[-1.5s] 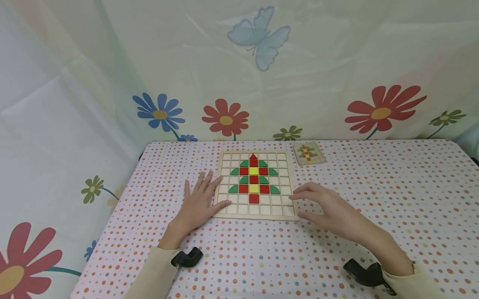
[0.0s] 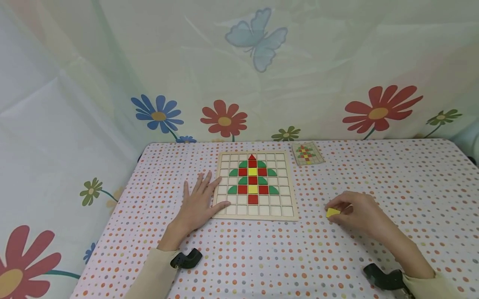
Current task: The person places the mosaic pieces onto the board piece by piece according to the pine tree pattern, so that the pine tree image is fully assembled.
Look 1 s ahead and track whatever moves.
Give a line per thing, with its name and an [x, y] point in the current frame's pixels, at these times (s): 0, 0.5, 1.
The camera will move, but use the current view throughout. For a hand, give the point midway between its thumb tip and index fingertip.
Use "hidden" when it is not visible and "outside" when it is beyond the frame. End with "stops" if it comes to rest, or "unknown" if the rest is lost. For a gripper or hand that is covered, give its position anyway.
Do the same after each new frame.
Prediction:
yellow square mosaic tile: [333, 213] [266, 200] [253, 207]
right hand: [337, 214] [276, 201] [261, 206]

